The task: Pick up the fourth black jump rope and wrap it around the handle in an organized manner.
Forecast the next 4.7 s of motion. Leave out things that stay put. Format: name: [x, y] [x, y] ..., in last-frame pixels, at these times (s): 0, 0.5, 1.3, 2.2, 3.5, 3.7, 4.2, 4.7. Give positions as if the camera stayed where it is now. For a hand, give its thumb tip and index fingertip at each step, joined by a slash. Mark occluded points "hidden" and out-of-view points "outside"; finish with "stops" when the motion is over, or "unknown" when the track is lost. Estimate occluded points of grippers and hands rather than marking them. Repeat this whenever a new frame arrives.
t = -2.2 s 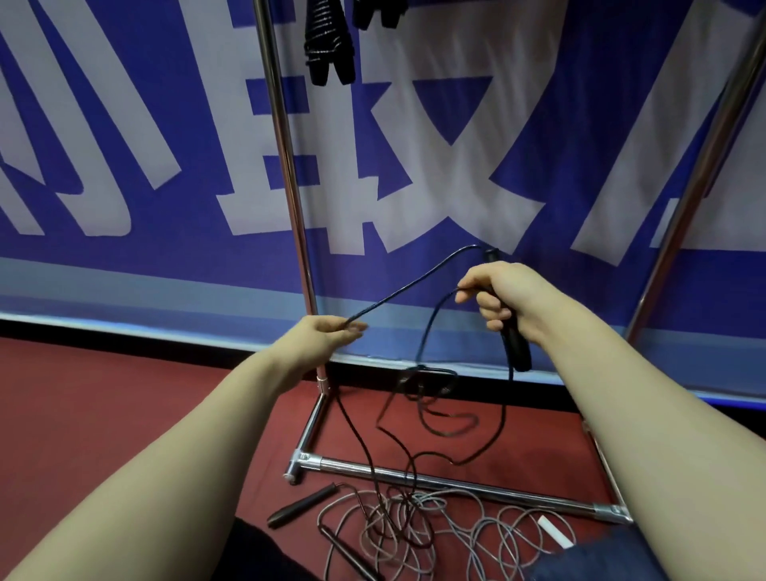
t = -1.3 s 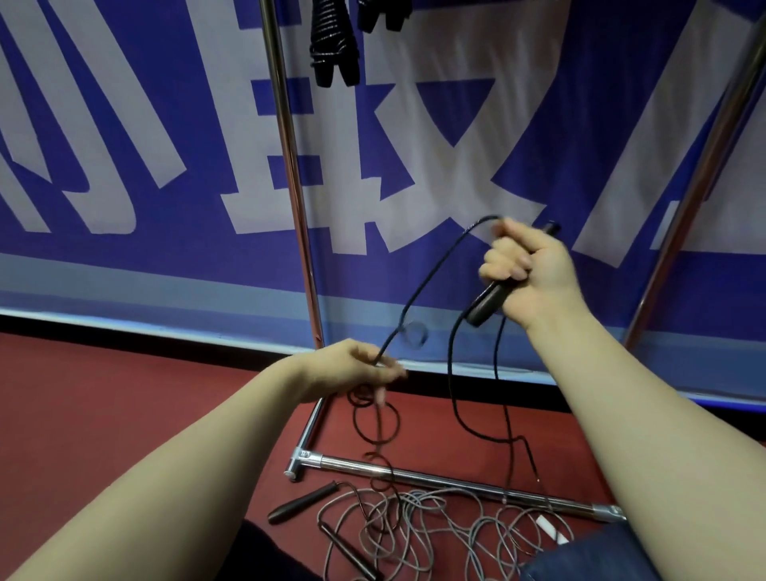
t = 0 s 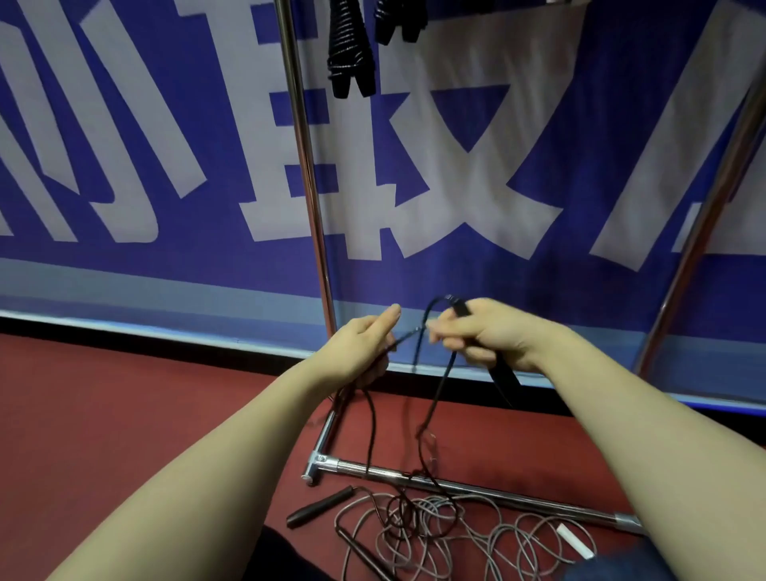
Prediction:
black jump rope: [491, 357] [568, 368] [509, 333] [532, 362] [561, 382] [511, 366] [481, 374] [486, 331]
left hand: [404, 307]/[388, 350] [361, 382]/[354, 398] [381, 397]/[382, 389] [350, 296]/[354, 300] [396, 346]/[400, 356] [422, 312]/[423, 322] [399, 306]/[407, 290] [447, 378]/[447, 368]
right hand: [428, 324]/[432, 340] [538, 303]/[536, 316] [481, 268]/[477, 282] [491, 312]/[494, 319] [517, 315]/[528, 328] [458, 315]/[459, 336] [430, 357]/[430, 371] [469, 252]/[455, 265]

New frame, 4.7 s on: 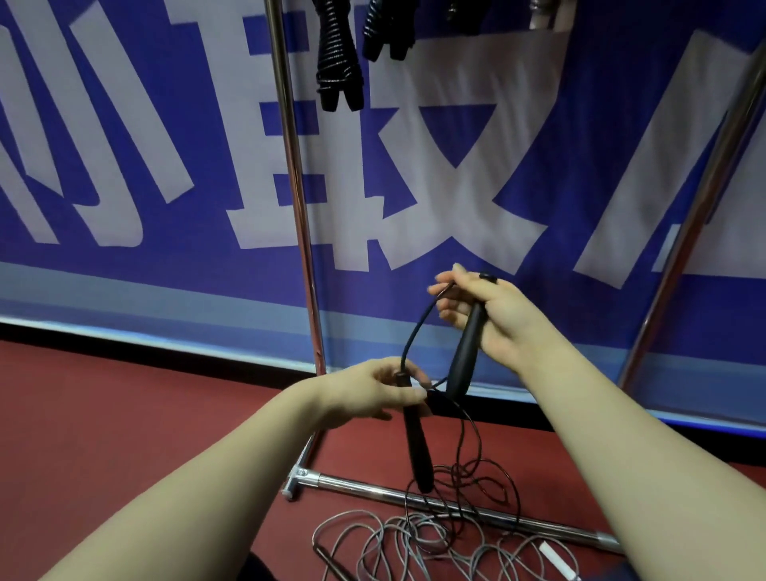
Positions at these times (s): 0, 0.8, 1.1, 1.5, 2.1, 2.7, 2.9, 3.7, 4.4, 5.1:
black jump rope: [467, 347] [419, 362] [428, 341] [439, 343] [437, 340] [398, 330] [401, 344] [433, 340] [411, 347] [462, 267]
left hand: [427, 394]/[428, 383] [415, 356]/[425, 320] [427, 345]/[422, 323] [432, 351]/[426, 341] [428, 319]/[431, 329] [361, 342]/[370, 323] [361, 351]/[375, 331] [377, 301]/[388, 317] [388, 305]/[380, 330] [480, 416]/[486, 408]
right hand: [452, 268]/[437, 281] [414, 295]/[393, 331] [432, 285]/[408, 300] [444, 280]/[426, 296] [442, 282]/[435, 297] [408, 342]/[424, 372] [414, 325]/[411, 318] [450, 355]/[452, 349] [395, 370]/[417, 356] [412, 278]/[458, 289]

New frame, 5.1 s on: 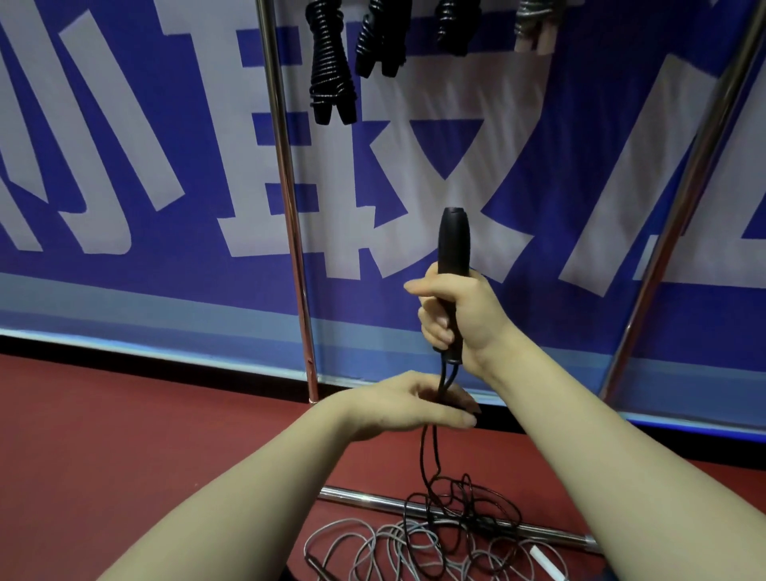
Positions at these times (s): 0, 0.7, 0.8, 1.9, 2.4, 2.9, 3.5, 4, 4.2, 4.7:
black jump rope: [452, 278] [508, 290] [502, 292] [406, 370] [399, 365] [405, 364] [419, 360] [424, 351] [425, 356] [415, 377]
left hand: [471, 423]/[476, 415] [436, 367]/[411, 423] [430, 370]/[403, 415] [386, 315]/[371, 354] [376, 310]/[370, 347] [379, 306]/[372, 346] [396, 303]/[386, 343] [393, 326]/[411, 392] [383, 347]/[359, 360] [403, 377]/[369, 397]
right hand: [404, 289]/[449, 299] [462, 281]/[504, 298] [457, 283]/[498, 301] [392, 381]/[422, 374] [387, 381]/[383, 323] [402, 387]/[415, 379] [426, 377]/[435, 368] [433, 365]/[442, 354] [440, 371]/[445, 361] [435, 387]/[437, 378]

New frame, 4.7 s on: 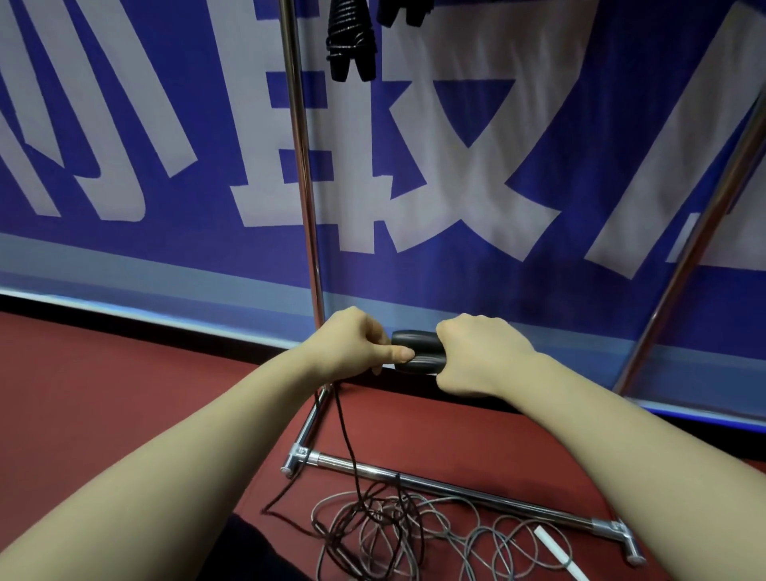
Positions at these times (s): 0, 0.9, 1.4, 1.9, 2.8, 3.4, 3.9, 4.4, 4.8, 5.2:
black jump rope: [429, 352] [434, 324] [448, 305] [448, 321] [471, 300] [411, 433] [451, 331] [449, 307] [443, 307] [430, 315]
left hand: [416, 352]/[380, 370] [414, 312]/[406, 334] [435, 301]/[427, 333] [405, 353]/[400, 367] [413, 321]/[411, 345] [356, 341]/[390, 314] [422, 337]/[410, 352] [418, 311]/[419, 333] [417, 283]/[416, 343] [402, 273]/[425, 304]
right hand: [449, 364]/[451, 355] [431, 341]/[453, 335] [451, 331]/[461, 324] [448, 369]/[461, 344] [458, 355]/[484, 330] [436, 439]/[442, 437] [463, 356]/[470, 350] [452, 358]/[461, 338] [436, 365]/[448, 329] [435, 387]/[432, 339]

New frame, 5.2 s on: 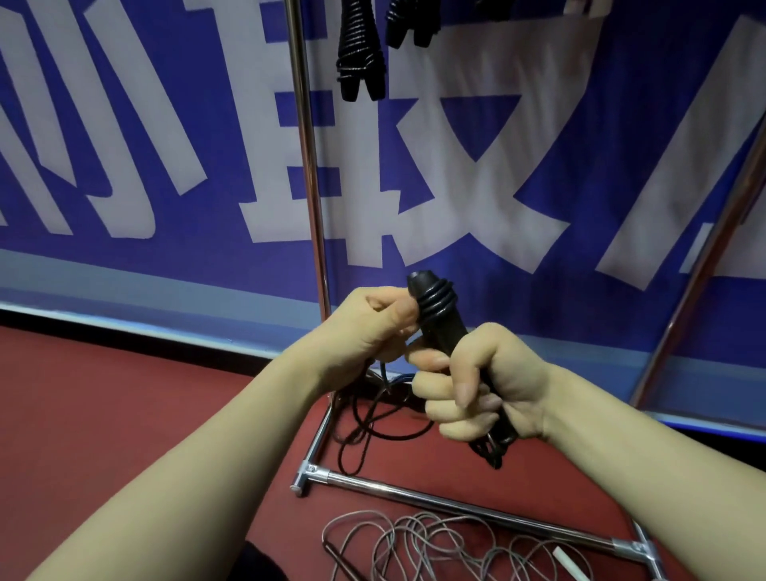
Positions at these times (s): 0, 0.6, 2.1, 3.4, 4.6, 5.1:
black jump rope: [448, 335] [437, 340] [406, 299] [478, 266] [451, 295] [453, 294]
left hand: [421, 296]/[439, 321] [454, 275]/[435, 303] [391, 249]/[388, 254] [435, 279]/[454, 299] [433, 275]/[407, 300] [403, 298]/[405, 320]
right hand: [456, 411]/[450, 359] [440, 368]/[404, 377] [426, 319]/[426, 266] [495, 293]/[507, 269] [409, 328]/[455, 335] [420, 339]/[455, 340]

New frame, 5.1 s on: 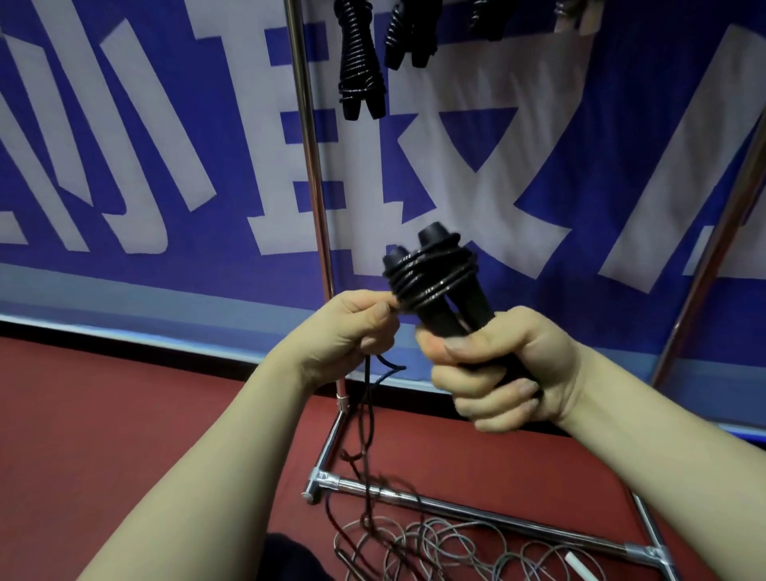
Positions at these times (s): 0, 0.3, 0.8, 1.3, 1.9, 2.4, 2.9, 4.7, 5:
black jump rope: [452, 305] [432, 465] [462, 376] [479, 315] [465, 308] [463, 299] [422, 300] hidden hidden
left hand: [405, 310]/[408, 330] [407, 418]/[441, 408] [427, 367]/[433, 369] [456, 318]/[460, 353] [456, 297]/[456, 309] [458, 281]/[448, 308] [416, 263]/[408, 312] unknown

